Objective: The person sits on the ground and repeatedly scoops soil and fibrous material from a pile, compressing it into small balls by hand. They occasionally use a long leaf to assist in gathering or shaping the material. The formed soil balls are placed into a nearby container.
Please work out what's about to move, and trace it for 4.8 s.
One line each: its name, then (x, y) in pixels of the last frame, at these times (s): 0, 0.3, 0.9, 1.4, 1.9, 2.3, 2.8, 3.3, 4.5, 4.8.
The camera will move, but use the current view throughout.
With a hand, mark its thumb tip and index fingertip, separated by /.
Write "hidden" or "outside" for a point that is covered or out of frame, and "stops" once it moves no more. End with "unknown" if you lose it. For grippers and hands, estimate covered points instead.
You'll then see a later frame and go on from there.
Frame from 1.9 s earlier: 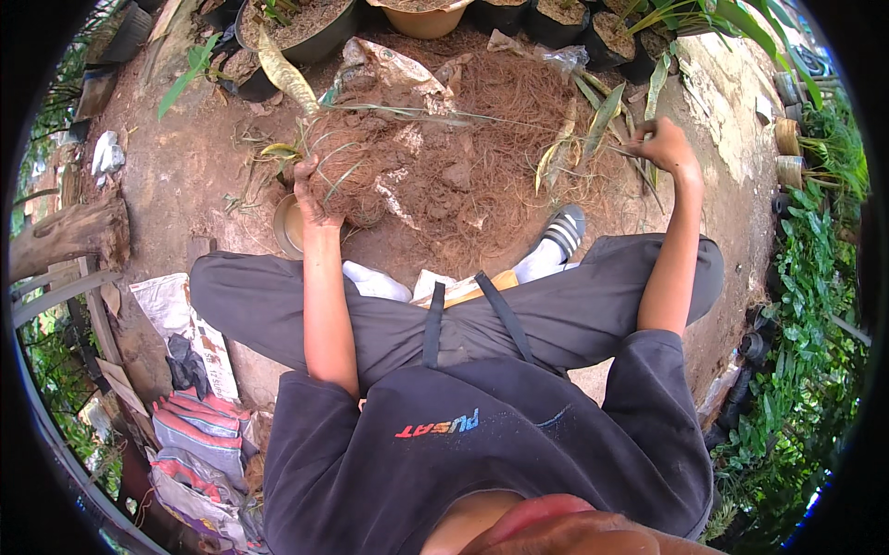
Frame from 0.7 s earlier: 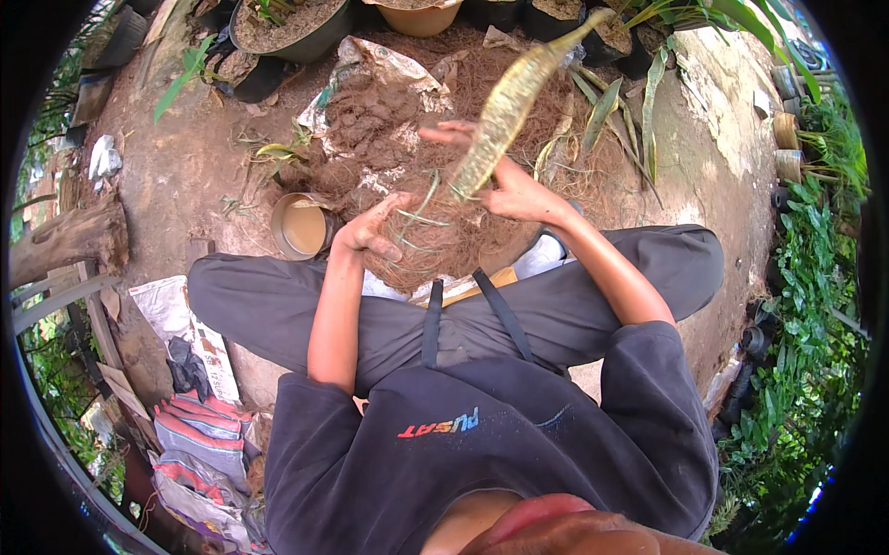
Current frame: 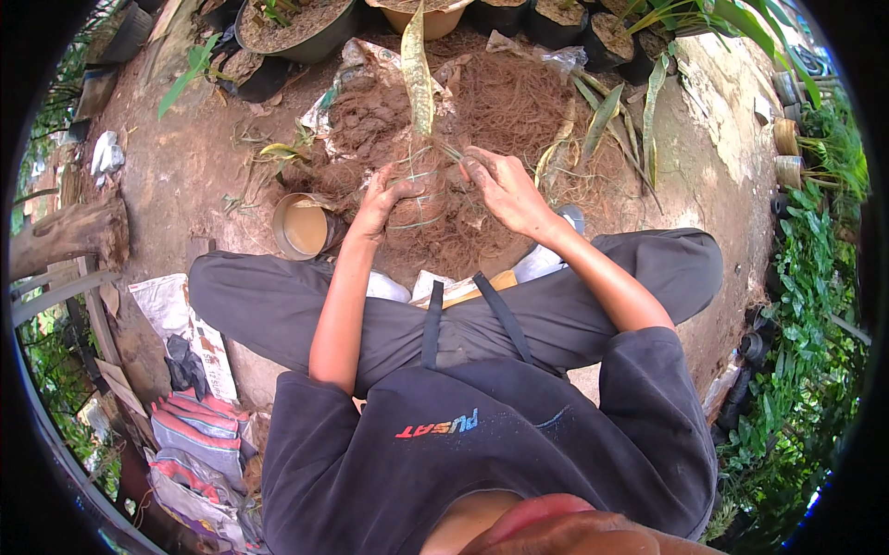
fiber-wrapped ball with snake plant leaf: (417, 183) (419, 182) (419, 184) (396, 178) (412, 197) (426, 206) (444, 240) (442, 239) (453, 236) (452, 234)
green twine: (438, 153) (431, 176) (430, 178) (397, 193) (400, 202) (417, 199) (440, 230) (450, 235) (467, 234) (465, 232)
left hand: (407, 183)/(394, 162) (420, 179)/(397, 159) (419, 174)/(405, 161) (362, 160)/(393, 148) (375, 177)/(430, 155) (397, 197)/(445, 163) (424, 247)/(467, 204) (450, 243)/(449, 189) (462, 259)/(442, 184) (462, 259)/(440, 184)
right hand: (472, 167)/(465, 161) (450, 200)/(455, 193) (444, 213)/(443, 198) (434, 217)/(435, 227) (457, 208)/(460, 213) (472, 194)/(462, 180) (485, 171)/(480, 155) (498, 145)/(496, 134) (468, 198)/(465, 181) (464, 195)/(464, 179)

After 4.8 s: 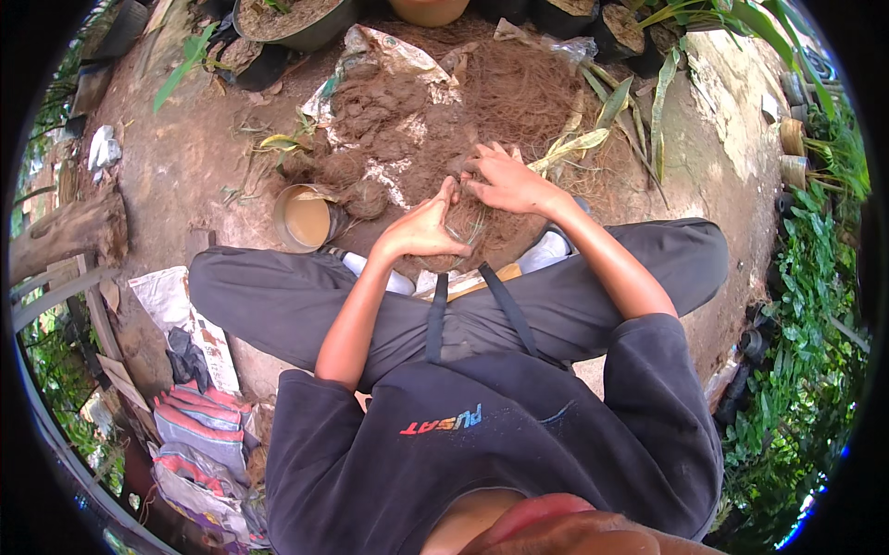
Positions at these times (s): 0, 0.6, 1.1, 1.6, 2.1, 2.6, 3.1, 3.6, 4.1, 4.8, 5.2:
fiber-wrapped ball with snake plant leaf: (458, 228) (428, 195) (422, 185) (402, 174) (398, 170) (392, 165) (440, 199) stops
green twine: (472, 226) (448, 167) (428, 164) (393, 169) (393, 166) (389, 167) (443, 189) stops
left hand: (469, 254)/(447, 176) (444, 195)/(426, 167) (405, 183)/(410, 148) (362, 158)/(411, 136) (361, 153)/(411, 122) (366, 148)/(389, 135) (423, 171)/(440, 155) (441, 180)/(460, 171) (427, 191)/(444, 169) (423, 190)/(435, 170) (427, 189)/(428, 167)
right hand: (472, 188)/(472, 171) (498, 156)/(495, 143) (502, 160)/(501, 149) (468, 192)/(466, 176) (482, 193)/(480, 182) (452, 241)/(445, 227) (481, 193)/(481, 179) (483, 180)/(486, 168) (472, 175)/(484, 166) (470, 177)/(471, 173) (484, 163)/(465, 169)

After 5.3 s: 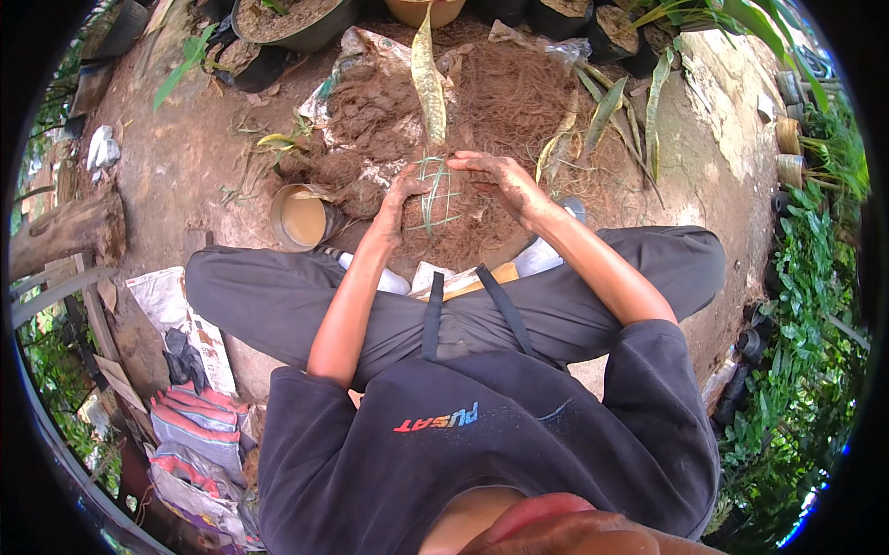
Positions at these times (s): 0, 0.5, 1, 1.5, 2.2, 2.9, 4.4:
fiber-wrapped ball with snake plant leaf: (435, 196) (441, 200) (425, 179) (333, 178) (229, 210) (268, 218) (260, 222)
green twine: (433, 190) (443, 194) (424, 175) (338, 171) hidden hidden hidden
left hand: (423, 185)/(418, 165) (425, 189)/(416, 169) (413, 174)/(428, 146) (328, 172)/(329, 140) (234, 194)/(217, 201) (285, 210)/(266, 213) (433, 194)/(417, 163)
right hand: (478, 160)/(454, 166) (488, 159)/(461, 164) (485, 153)/(437, 153) (377, 184)/(368, 151) (331, 187)/(329, 191) (400, 203)/(396, 207) (458, 184)/(458, 147)

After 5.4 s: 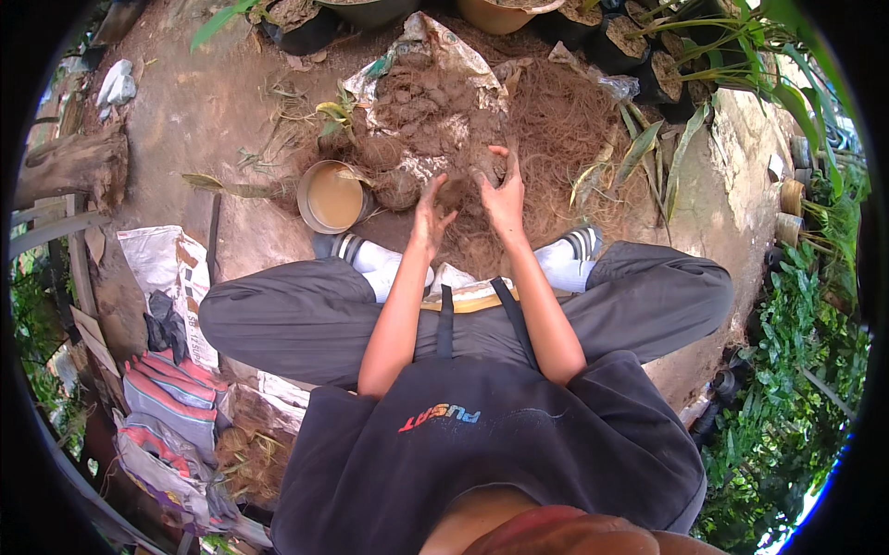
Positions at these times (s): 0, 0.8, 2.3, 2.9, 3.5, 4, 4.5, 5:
soil ball: (488, 169) (458, 186) (413, 183) (415, 185) stops
clump of brown coconut fiber: hidden hidden hidden hidden (488, 229) (513, 215) (543, 195) (561, 174)
left hand: (428, 181)/(442, 174) (423, 179)/(431, 175) (400, 167)/(409, 157) (400, 170)/(408, 161) stops
right hand: (480, 170)/(499, 151) (467, 195)/(477, 164) (534, 166)/(542, 163) (598, 142)/(608, 136) (467, 216)/(468, 206) (504, 219)/(537, 199) (534, 198)/(558, 187) (568, 169)/(580, 166)

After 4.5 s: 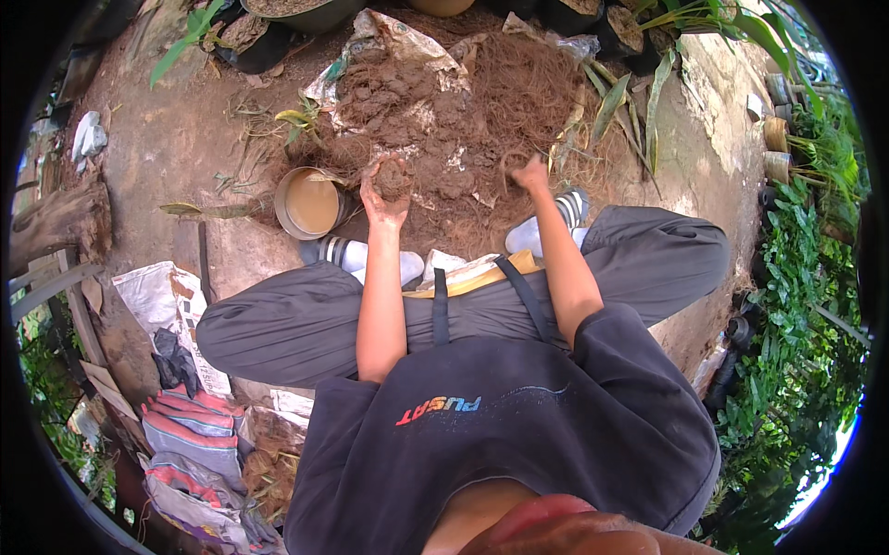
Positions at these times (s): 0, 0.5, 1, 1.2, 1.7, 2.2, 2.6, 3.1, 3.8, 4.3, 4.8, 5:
soil ball: (390, 180) (386, 184) (385, 183) (384, 184) (387, 186) (376, 184) (379, 182) (413, 187) (453, 193) (438, 191) (453, 191) (456, 190)
clump of brown coconut fiber: (518, 166) (529, 140) (608, 35) (570, 29) (521, 82) hidden hidden hidden hidden hidden hidden hidden
left hand: (372, 167)/(381, 157) (370, 170)/(379, 160) (369, 170)/(378, 160) (372, 168)/(380, 159) (375, 167)/(381, 163) (359, 169)/(367, 159) (358, 167)/(374, 164) (393, 159)/(406, 156) (406, 168)/(412, 168) (420, 171)/(427, 176) (455, 183)/(447, 167) (439, 183)/(432, 172)
right hand: (509, 171)/(531, 155) (536, 135)/(548, 130) (635, 19)/(645, 19) (582, 36)/(605, 32) (533, 104)/(534, 93) (428, 191)/(415, 166) (443, 163)/(450, 146) (477, 143)/(442, 134) (456, 164)/(440, 147) (461, 171)/(433, 169) (461, 177)/(438, 173) (475, 170)/(462, 172)

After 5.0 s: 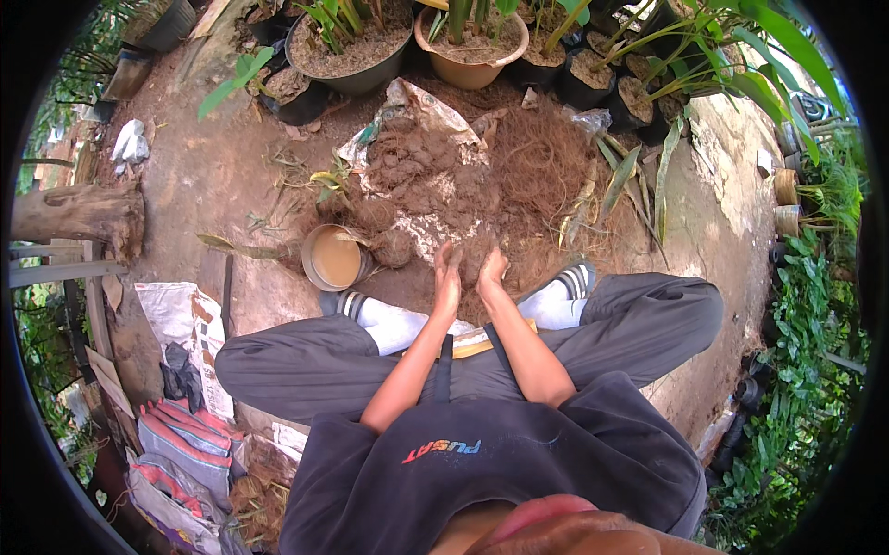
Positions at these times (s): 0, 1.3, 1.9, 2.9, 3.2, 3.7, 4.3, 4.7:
soil ball: (471, 259) (409, 252) (360, 263) (442, 264) (445, 270) (436, 264) (457, 264) (462, 268)
left hand: (455, 253)/(450, 241) (392, 235)/(412, 229) (341, 261)/(359, 238) (437, 256)/(440, 244) (428, 257)/(438, 248) (432, 256)/(423, 244) (471, 261)/(461, 242) (480, 266)/(464, 254)
right hand: (491, 241)/(479, 242) (470, 252)/(465, 229) (465, 240)/(474, 229) (482, 234)/(466, 240) (466, 244)/(466, 252) (460, 237)/(470, 236) (465, 241)/(439, 243) (472, 244)/(450, 245)

